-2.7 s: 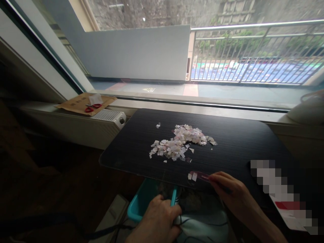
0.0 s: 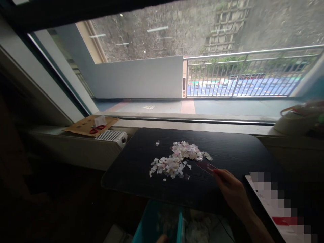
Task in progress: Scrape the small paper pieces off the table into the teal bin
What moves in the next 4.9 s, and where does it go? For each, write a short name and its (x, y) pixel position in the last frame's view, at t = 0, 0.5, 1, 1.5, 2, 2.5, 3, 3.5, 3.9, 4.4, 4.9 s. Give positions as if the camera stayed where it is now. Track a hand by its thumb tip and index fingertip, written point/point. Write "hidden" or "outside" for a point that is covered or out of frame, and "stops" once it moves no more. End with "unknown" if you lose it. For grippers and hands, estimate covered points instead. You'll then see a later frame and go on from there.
translucent red plastic scraper: (207, 167) (198, 175) (190, 177) (189, 181) (185, 191) (182, 198) (179, 204) (179, 183) (183, 177) (191, 187) (199, 193)
pale mint plastic bin: hidden hidden (207, 232) (209, 235) (207, 235) (204, 238) (202, 238) (208, 233) (208, 235) (208, 236) (209, 241)
right hand: (214, 175)/(211, 172) (205, 180)/(201, 180) (198, 181)/(194, 181) (196, 189)/(192, 188) (195, 197)/(190, 197) (192, 205)/(187, 204) (190, 209)/(184, 211) (189, 184)/(184, 184) (192, 182)/(188, 182) (199, 190)/(194, 190) (209, 196)/(203, 197)

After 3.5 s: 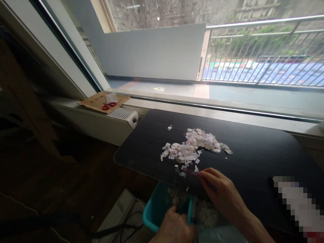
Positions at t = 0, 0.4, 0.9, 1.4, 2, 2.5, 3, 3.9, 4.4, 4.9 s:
translucent red plastic scraper: (191, 172) (197, 167) (205, 178) (215, 187) (221, 204) (192, 177) (189, 195) (185, 186) (206, 163) (199, 168)
teal plastic bin: (166, 208) (166, 207) (165, 207) (164, 207) (164, 207) (161, 206) (162, 206) (160, 206) (163, 206) (163, 206)
pale mint plastic bin: (215, 221) (217, 224) (216, 224) (217, 230) (217, 231) (213, 224) (206, 226) (206, 224) (214, 221) (214, 221)
left hand: (189, 238)/(187, 236) outside/(186, 239) outside/(186, 239) outside/(187, 240) outside/(188, 241) outside/(183, 237) outside/(185, 235) outside/(184, 234) outside/(184, 237) outside/(185, 236)
right hand: (203, 175)/(197, 174) (208, 174)/(202, 172) (215, 183)/(209, 182) (227, 192)/(219, 191) (235, 212)/(226, 208) (201, 183)/(194, 181) (201, 201)/(192, 199) (195, 188)/(188, 187) (214, 174)/(209, 170) (209, 176)/(203, 173)

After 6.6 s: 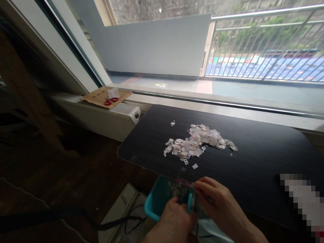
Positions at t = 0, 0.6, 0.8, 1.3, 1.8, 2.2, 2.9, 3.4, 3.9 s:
translucent red plastic scraper: (186, 183) (195, 169) (197, 167) (210, 172) (212, 171) (207, 183) (216, 186) (207, 166) (220, 172)
pale mint plastic bin: (212, 221) (217, 218) (217, 216) (218, 217) (217, 219) (215, 218) (216, 216) (212, 212) (217, 218)
left hand: (193, 239)/(190, 228) (193, 238)/(190, 227) (191, 240)/(189, 229) (187, 237)/(188, 230) (187, 236)/(187, 231) (186, 233)/(187, 230) (187, 233)/(187, 227) (187, 230)/(185, 224) (190, 237)/(188, 226)
right hand: (199, 189)/(191, 190) (204, 178)/(197, 176) (208, 175)/(201, 173) (220, 178)/(214, 176) (224, 181)/(218, 179) (222, 190)/(214, 190) (229, 189)/(221, 186) (219, 169)/(210, 166) (232, 179)/(225, 176)

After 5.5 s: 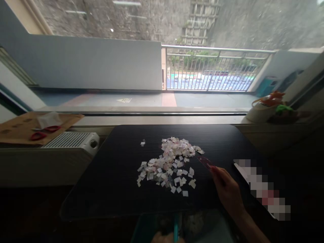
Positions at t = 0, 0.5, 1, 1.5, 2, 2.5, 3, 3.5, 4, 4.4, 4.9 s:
translucent red plastic scraper: (207, 163) (205, 166) (200, 187) (200, 190) (204, 203) (210, 185) (209, 185) (214, 199) (210, 198) (192, 199) (192, 197)
pale mint plastic bin: hidden hidden hidden (209, 235) (212, 239) (213, 239) (215, 241) stops
right hand: (212, 175)/(209, 170) (213, 174)/(210, 170) (211, 195)/(207, 190) (212, 197)/(210, 194) (215, 205)/(212, 201) (219, 191)/(216, 187) (219, 192)/(216, 187) (224, 203)/(221, 199) (219, 203)/(215, 198) (203, 202)/(199, 199) (201, 205)/(198, 203)

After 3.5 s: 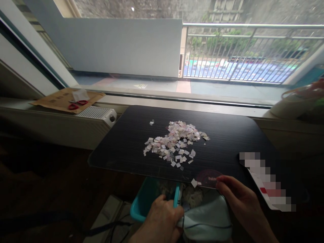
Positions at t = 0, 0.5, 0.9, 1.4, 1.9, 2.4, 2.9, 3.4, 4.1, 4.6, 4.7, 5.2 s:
translucent red plastic scraper: (209, 178) (205, 176) (188, 173) (188, 171) (190, 167) (190, 169) (193, 168) (201, 161) (205, 158) (210, 160) (212, 160) (207, 168)
teal plastic bin: (153, 200) (154, 200) (157, 200) (157, 201) (152, 201) (144, 200) (145, 199) (146, 200) stops
pale mint plastic bin: (205, 211) (205, 210) (205, 212) (204, 211) (202, 209) (194, 206) (195, 208) (195, 209) (197, 209) stops
left hand: (177, 231)/(178, 227) (178, 230)/(179, 226) (184, 234)/(182, 225) (184, 233)/(182, 225) (176, 231)/(177, 224) (167, 228)/(168, 224) (168, 226)/(169, 223) (168, 225)/(170, 224) (168, 224)/(172, 223) (167, 228)/(170, 226) stops
right hand: (218, 182)/(216, 180) (213, 181)/(211, 177) (197, 177)/(194, 174) (195, 178)/(193, 177) (197, 171)/(194, 169) (197, 172)/(194, 171) (201, 176)/(198, 174) (207, 168)/(205, 165) (211, 164)/(210, 161) (216, 163)/(216, 161) (217, 163)/(216, 161) (214, 169)/(212, 166)

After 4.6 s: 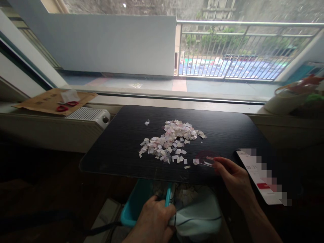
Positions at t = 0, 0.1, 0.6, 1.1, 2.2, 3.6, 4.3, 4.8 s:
translucent red plastic scraper: (207, 159) (209, 158) (204, 167) (201, 167) (196, 157) (197, 156) (196, 157) (194, 160)
right hand: (214, 162)/(213, 160) (214, 162)/(214, 160) (211, 168)/(210, 165) (209, 171)/(206, 168) (204, 162)/(202, 159) (204, 159)/(203, 158) (201, 158)/(200, 158) (199, 161)/(198, 160)

